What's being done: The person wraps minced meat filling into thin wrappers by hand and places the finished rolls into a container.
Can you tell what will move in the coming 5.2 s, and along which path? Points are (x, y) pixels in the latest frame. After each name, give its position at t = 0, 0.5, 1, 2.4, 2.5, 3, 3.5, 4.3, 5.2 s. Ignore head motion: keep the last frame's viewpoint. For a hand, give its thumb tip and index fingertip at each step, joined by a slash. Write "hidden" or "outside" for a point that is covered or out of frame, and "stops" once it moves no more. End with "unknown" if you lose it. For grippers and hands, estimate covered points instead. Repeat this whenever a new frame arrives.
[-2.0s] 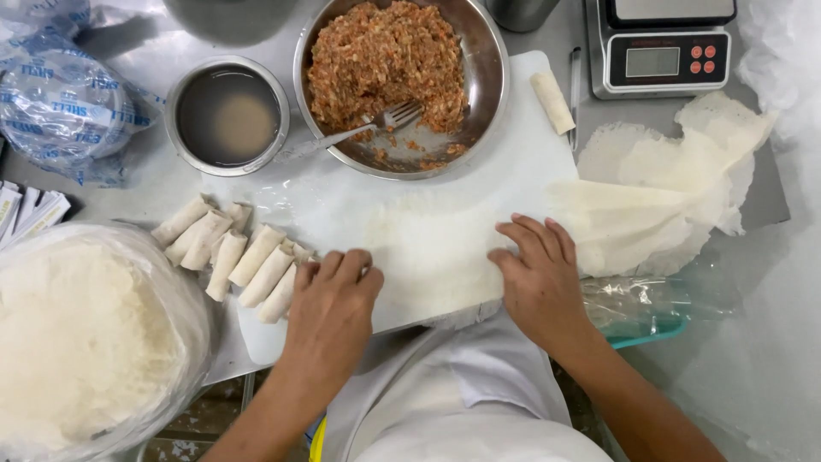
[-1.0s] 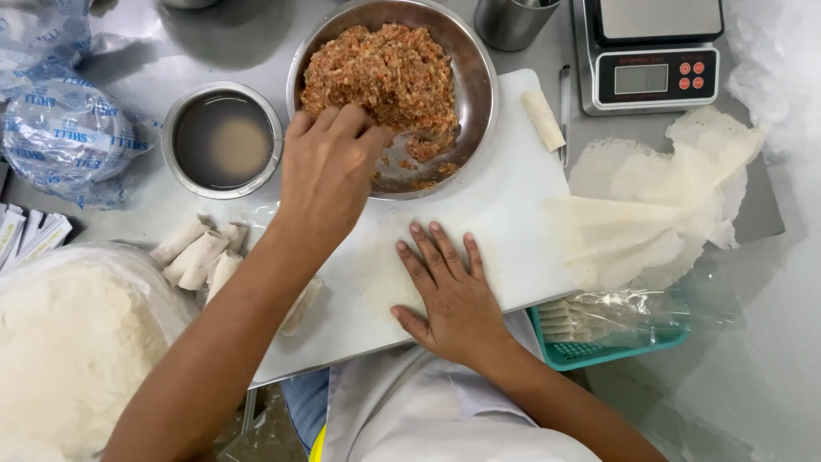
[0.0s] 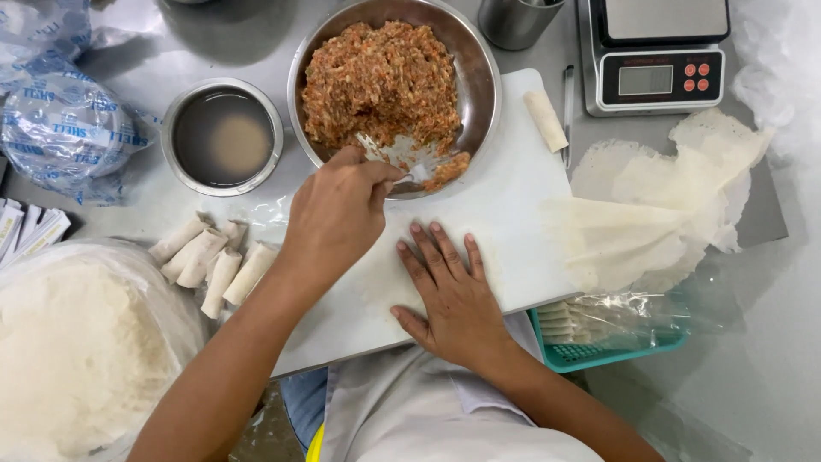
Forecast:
metal fork: (400, 175) (405, 170) (398, 307) (353, 154) stops
thin spring roll wrapper: (417, 263) (417, 263) (417, 263) (417, 263) (421, 280) (407, 264) (405, 260) (404, 262) (427, 279)
portion of minced meat filling: (448, 171) (443, 165) (438, 306) (428, 308) (428, 308) hidden hidden hidden hidden
left hand: (378, 183)/(392, 179) (385, 187)/(395, 180) (357, 323)/(389, 304) (392, 312)/(396, 299) (410, 346)/(403, 323) (414, 304)/(417, 295) (381, 295)/(385, 288) (403, 303)/(415, 299) (183, 173)/(223, 134)
right hand: (391, 309)/(399, 246) (390, 311)/(399, 246) (451, 325)/(472, 271) (468, 331)/(461, 323) (471, 322)/(468, 322) (432, 299)/(429, 294) (420, 290)/(404, 282) (422, 293)/(418, 288) (443, 320)/(426, 305)

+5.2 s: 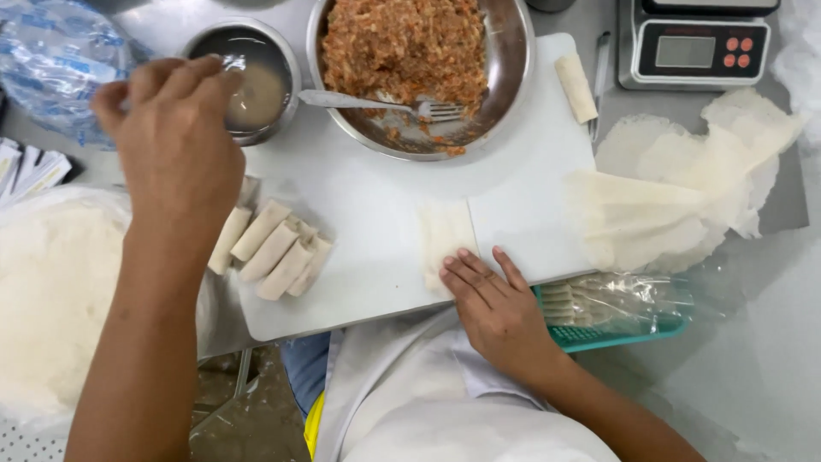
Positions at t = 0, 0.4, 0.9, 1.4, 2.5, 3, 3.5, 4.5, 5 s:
thin spring roll wrapper: (448, 244) (448, 242) (443, 262) (443, 250) (443, 223) (441, 209) (442, 274) (229, 236) (229, 236)
left hand: (195, 120)/(238, 81) (397, 238)/(427, 209) (435, 242)/(462, 221) (438, 291)/(443, 265) (430, 239)/(430, 221) (425, 216)/(426, 208) (427, 282)/(432, 262) (213, 241)/(218, 236) (390, 248)/(394, 228)
right hand: (456, 291)/(440, 275) (455, 293)/(435, 271) (449, 296)/(434, 274) (465, 283)/(454, 266) (454, 232)/(454, 220) (458, 213)/(455, 209) (459, 284)/(454, 267) (445, 297)/(440, 285) (684, 222)/(679, 225)

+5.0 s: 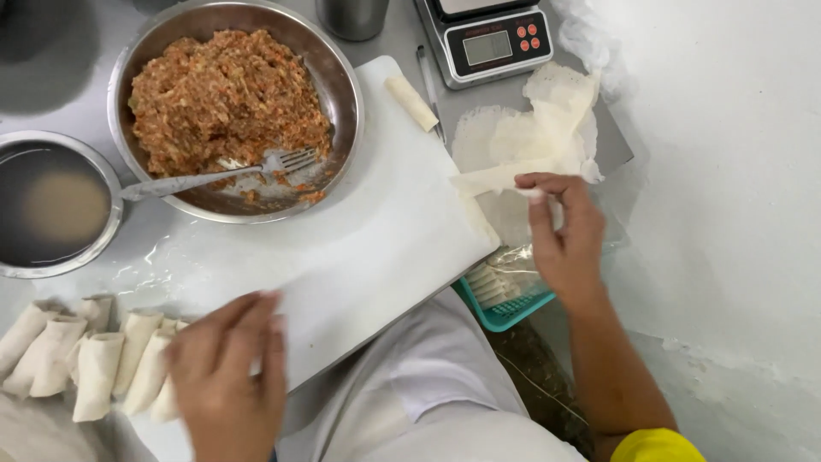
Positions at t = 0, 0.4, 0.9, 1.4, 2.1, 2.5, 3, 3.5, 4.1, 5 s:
metal fork: (221, 176) (221, 176) (221, 176) (223, 177) (224, 145) (232, 139) (259, 193) (280, 343) (276, 318) (238, 229)
thin spring roll wrapper: (507, 193) (415, 314) (335, 291) (330, 283) stops
portion of minced meat filling: hidden hidden hidden hidden hidden hidden (328, 161) (352, 309) stops
left hand: (275, 320)/(273, 299) (381, 342)/(379, 279) (264, 343)/(289, 332) (231, 201)/(237, 203) (192, 153)/(198, 146) (205, 157)/(218, 151) (234, 217)/(256, 199) (244, 391)/(275, 347) (226, 356)/(263, 315) (180, 266)/(229, 233)
right hand: (531, 198)/(529, 201) (437, 272)/(429, 255) (419, 293)/(414, 297) (355, 282)/(332, 277) (307, 308)/(297, 239) (308, 309)/(298, 238) (321, 312)/(302, 254) (382, 317)/(380, 269) (358, 329)/(362, 276) (359, 326)/(362, 272)

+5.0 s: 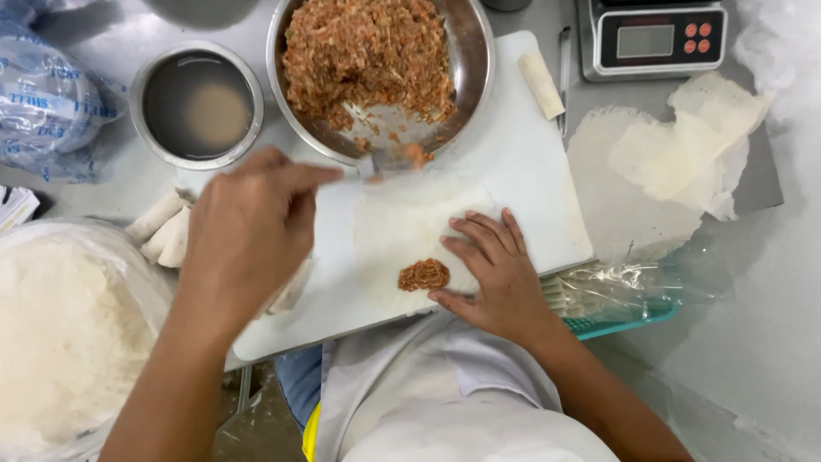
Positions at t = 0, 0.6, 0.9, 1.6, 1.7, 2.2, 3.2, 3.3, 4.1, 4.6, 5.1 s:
metal fork: (349, 171) (338, 147) (348, 142) stops
thin spring roll wrapper: (421, 241) (421, 241) (421, 241) (413, 224) (415, 225) (417, 225) (422, 214) (414, 216) (407, 222) (428, 252) (430, 248)
left hand: (296, 191)/(342, 172) (301, 189)/(327, 148) (360, 250)/(381, 243) (402, 260)/(404, 247) (405, 266)/(408, 255) (371, 259)/(378, 251) (403, 264)/(413, 257) (403, 264)/(413, 258) (287, 184)/(325, 176) (155, 164)/(194, 113) (124, 145)/(168, 99)
right hand: (427, 294)/(445, 245) (440, 300)/(447, 256) (476, 301)/(467, 293) (421, 261)/(415, 246) (416, 269)/(412, 258) (408, 260)/(391, 250) (448, 250)/(447, 242) (428, 254)/(422, 246) (422, 257)/(402, 238) (427, 309)/(418, 286) (429, 308)/(419, 285)

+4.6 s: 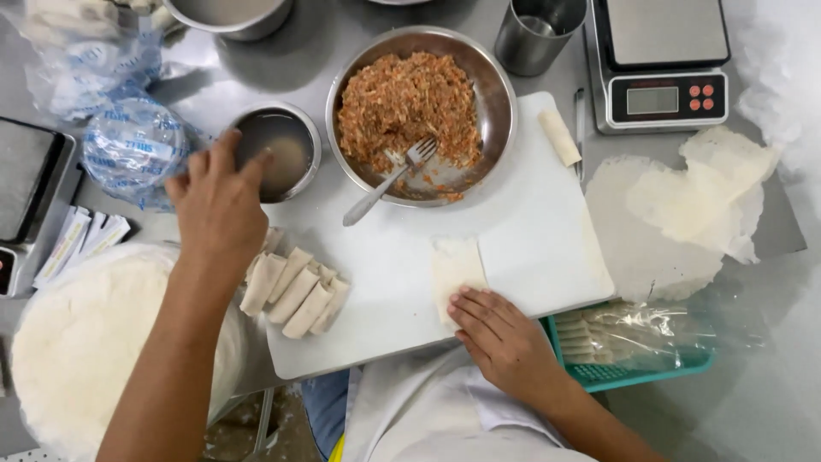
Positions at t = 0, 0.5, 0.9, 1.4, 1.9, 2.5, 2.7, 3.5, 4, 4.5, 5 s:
thin spring roll wrapper: (458, 276) (459, 273) (461, 274) (459, 272) (462, 275) (457, 276) (454, 268) (456, 261) (455, 247) (453, 241) (457, 281)
left hand: (230, 195)/(265, 155) (211, 178)/(248, 143) (216, 182)/(261, 137) (396, 279)/(435, 234) (427, 255)/(464, 227) (447, 316)/(458, 290) (446, 302)/(451, 294) (450, 260)/(449, 258) (437, 247)/(439, 245) (439, 249)/(441, 236) (441, 284)/(439, 273)
right hand: (456, 330)/(448, 308) (457, 330)/(448, 308) (458, 329)/(448, 308) (458, 327)/(447, 308) (454, 326)/(445, 307) (474, 319)/(469, 302) (473, 299)/(468, 296) (463, 268)/(463, 266) (466, 240)/(467, 242) (466, 248)/(462, 240) (473, 276)/(468, 272)

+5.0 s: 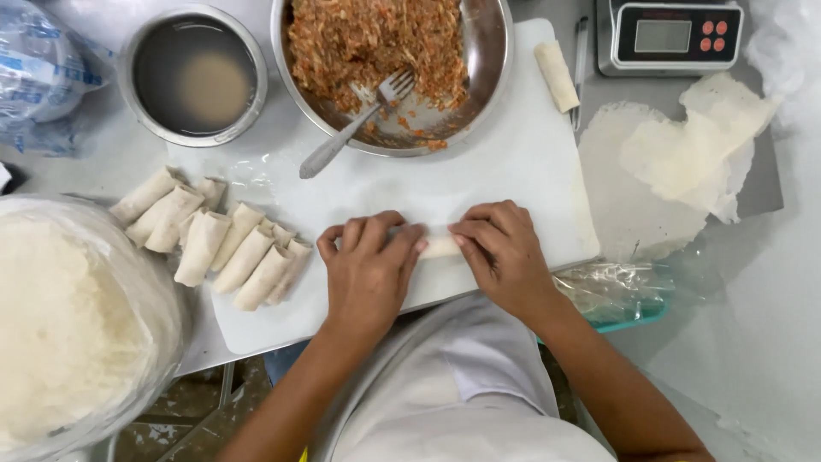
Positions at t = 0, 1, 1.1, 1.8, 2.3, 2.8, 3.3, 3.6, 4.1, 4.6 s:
metal fork: (358, 122) (358, 122) (358, 122) (358, 122) (358, 122) (358, 122) (373, 85) (348, 46) (368, 69) (387, 287)
thin spring roll wrapper: (440, 245) (186, 224) stops
thin spring roll wrapper: (635, 190) (635, 190) (635, 190) (738, 192) (474, 333) (442, 249) (439, 238) stops
portion of minced meat filling: hidden hidden hidden hidden hidden hidden hidden hidden (427, 55) (446, 268)
left hand: (422, 249)/(420, 235) (176, 243)/(167, 229) (155, 244)/(145, 223) (311, 269)/(301, 234) (442, 316)/(453, 304) (351, 287)/(387, 268) (344, 108)/(353, 104) (322, 66)/(331, 58) (350, 87)/(372, 75) (345, 314)/(379, 291)
right hand: (458, 239)/(452, 234) (407, 331)/(392, 326) (439, 303)/(429, 298) (763, 212)/(764, 213) (507, 322)/(522, 319) (480, 314)/(486, 289) (402, 263)/(408, 197) (402, 265)/(408, 197) (404, 269)/(408, 198) (462, 292)/(478, 230)

